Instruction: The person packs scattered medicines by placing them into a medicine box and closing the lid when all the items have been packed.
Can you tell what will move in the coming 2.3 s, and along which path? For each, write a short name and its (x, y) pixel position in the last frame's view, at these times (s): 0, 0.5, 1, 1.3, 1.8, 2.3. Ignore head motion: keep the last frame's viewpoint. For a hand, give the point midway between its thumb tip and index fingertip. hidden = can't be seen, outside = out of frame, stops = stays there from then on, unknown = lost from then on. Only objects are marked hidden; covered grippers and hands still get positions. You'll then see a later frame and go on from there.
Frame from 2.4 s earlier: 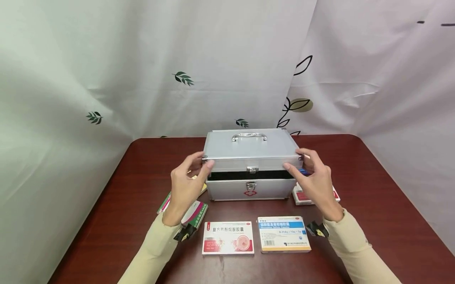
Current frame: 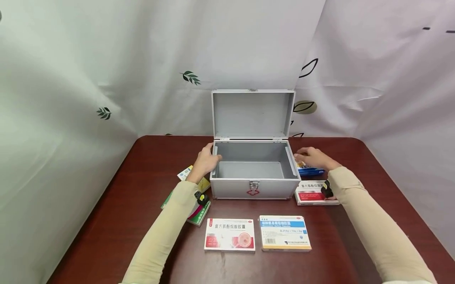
blue and orange vitamin D box: (309, 167) (310, 168) (310, 168) (313, 166) (316, 157) (311, 150)
right hand: (295, 154) (297, 168) (300, 169) (304, 169) (308, 154) (303, 146)

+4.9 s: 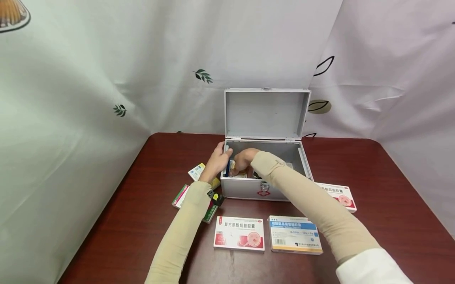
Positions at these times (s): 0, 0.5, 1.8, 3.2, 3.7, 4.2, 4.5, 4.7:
red and white medicine box: (336, 196) (336, 196) (336, 196) (333, 187) (307, 153) (278, 159) (270, 162) (264, 166)
right hand: (231, 174) (232, 175) (297, 155) (324, 177) (301, 140) (268, 148) (261, 156) (256, 162)

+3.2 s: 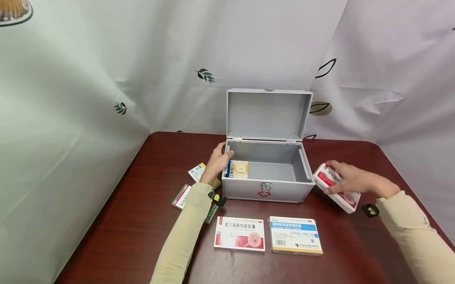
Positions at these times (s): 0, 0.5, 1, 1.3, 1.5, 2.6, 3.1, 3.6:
red and white medicine box: (336, 188) (312, 154) (282, 160) (274, 163) (267, 167) (259, 172) stops
right hand: (325, 179) (303, 142) (270, 149) (263, 157) (258, 162) (255, 176) (255, 177) (257, 160)

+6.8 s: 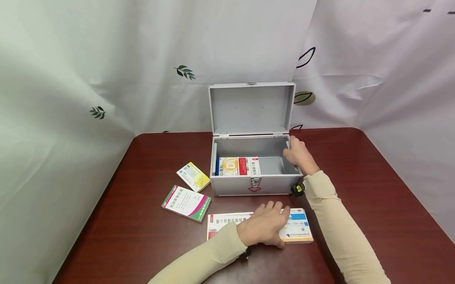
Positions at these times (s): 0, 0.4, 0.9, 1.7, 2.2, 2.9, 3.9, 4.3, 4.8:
white and blue medicine box with orange stripe: (287, 225) (285, 223) (268, 180) (258, 156) (265, 160) (270, 162) (275, 169) stops
left hand: (285, 232) (279, 229) (267, 185) (263, 159) (270, 159) (274, 158) (281, 172) (278, 173) (269, 171)

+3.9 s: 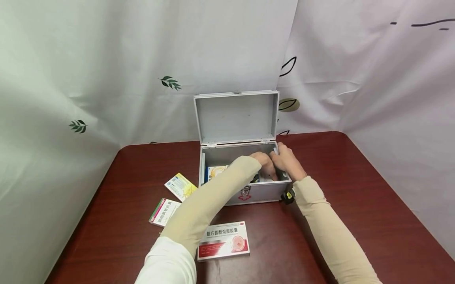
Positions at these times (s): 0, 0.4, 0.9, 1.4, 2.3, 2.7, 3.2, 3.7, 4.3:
white, green and pink medicine box: (168, 214) (168, 214) (168, 214) (168, 214) (168, 214) (176, 218) (177, 220) (175, 226) (168, 214)
left hand: (269, 178) (266, 180) (258, 177) (259, 165) (181, 197) (167, 221) (177, 226) (175, 231) (176, 208)

